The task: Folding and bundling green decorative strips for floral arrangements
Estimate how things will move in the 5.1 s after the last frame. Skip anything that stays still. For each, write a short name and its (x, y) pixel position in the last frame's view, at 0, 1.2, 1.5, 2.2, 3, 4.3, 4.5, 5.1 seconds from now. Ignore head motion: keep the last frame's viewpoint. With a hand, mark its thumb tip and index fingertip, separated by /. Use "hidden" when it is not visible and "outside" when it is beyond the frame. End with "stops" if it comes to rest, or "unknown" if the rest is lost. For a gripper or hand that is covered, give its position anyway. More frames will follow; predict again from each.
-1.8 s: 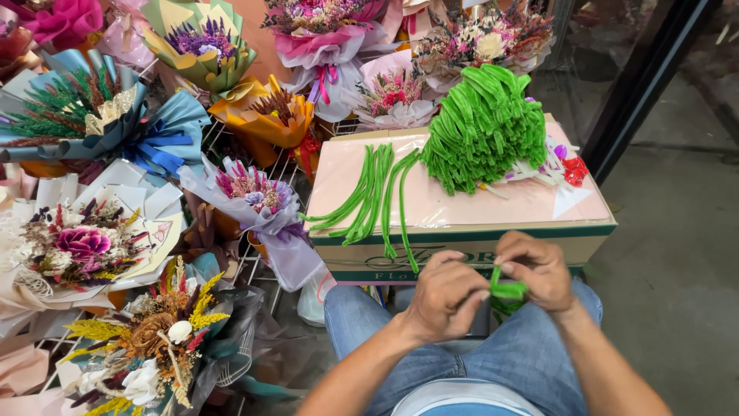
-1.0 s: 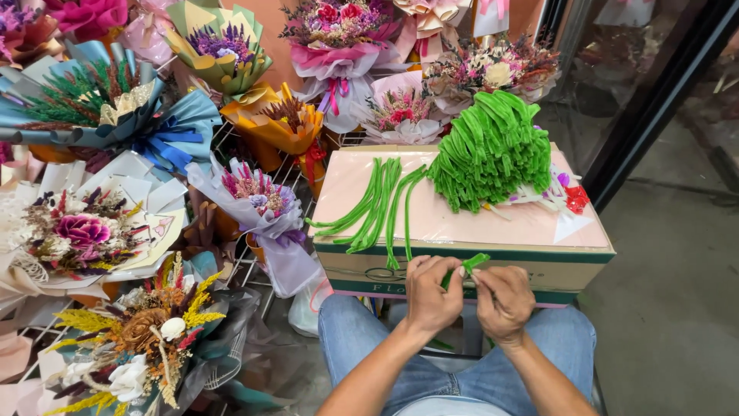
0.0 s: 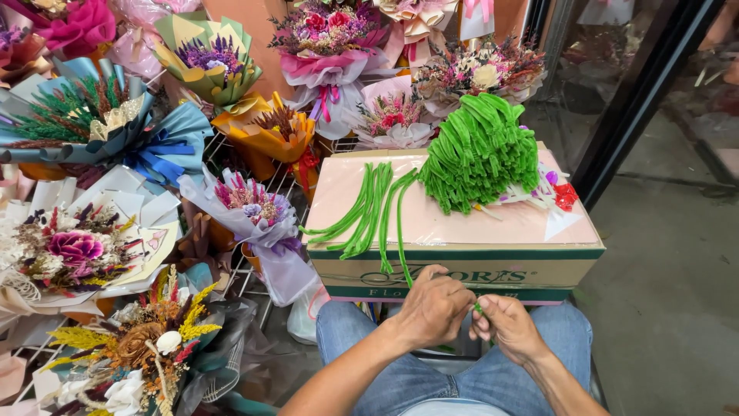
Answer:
folded green pipe-cleaner leaf: (477, 307) (467, 258) (479, 259) (488, 277) (461, 289) (457, 274) (457, 272) (463, 275)
left hand: (468, 301)/(467, 305) (478, 290)/(481, 285) (472, 289)/(479, 295) (474, 312)/(485, 302) (450, 256)/(462, 264) (464, 275)/(463, 277) (471, 286)/(471, 274) (454, 250)/(455, 242)
right hand: (480, 297)/(480, 321) (476, 297)/(475, 293) (467, 319)/(466, 326) (491, 263)/(474, 272) (468, 303)/(451, 315) (463, 298)/(448, 305) (467, 296)/(450, 308) (465, 300)/(458, 317)

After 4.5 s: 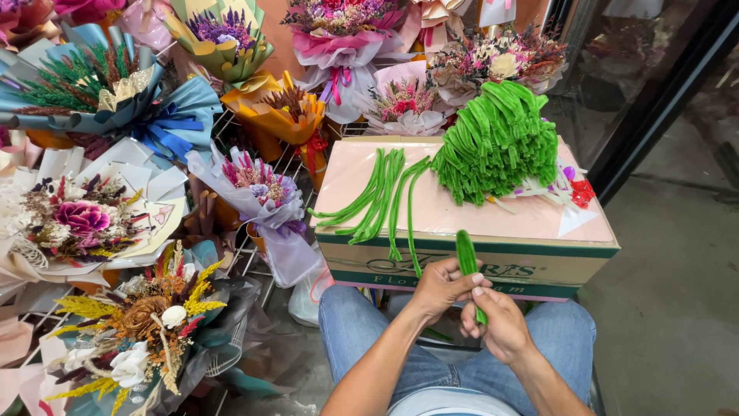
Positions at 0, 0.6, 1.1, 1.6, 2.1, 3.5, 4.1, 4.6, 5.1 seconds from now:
folded green pipe-cleaner leaf: (468, 263) (474, 267) (476, 263) (465, 255) (480, 263) (473, 253) (476, 247) (526, 142) (523, 101)
left hand: (482, 278)/(482, 266) (467, 241)/(468, 233) (468, 246)/(474, 251) (476, 275)/(479, 287) (483, 291)/(484, 306) (483, 290)/(481, 299) (486, 280)/(489, 285) (474, 296)/(477, 292) (464, 311)/(468, 310)
right hand: (476, 288)/(458, 299) (475, 292)/(466, 309) (475, 286)/(464, 299) (469, 294)/(460, 311) (473, 305)/(467, 314) (480, 300)/(476, 293) (488, 300)/(488, 293) (543, 179)/(541, 181) (537, 112)/(553, 99)

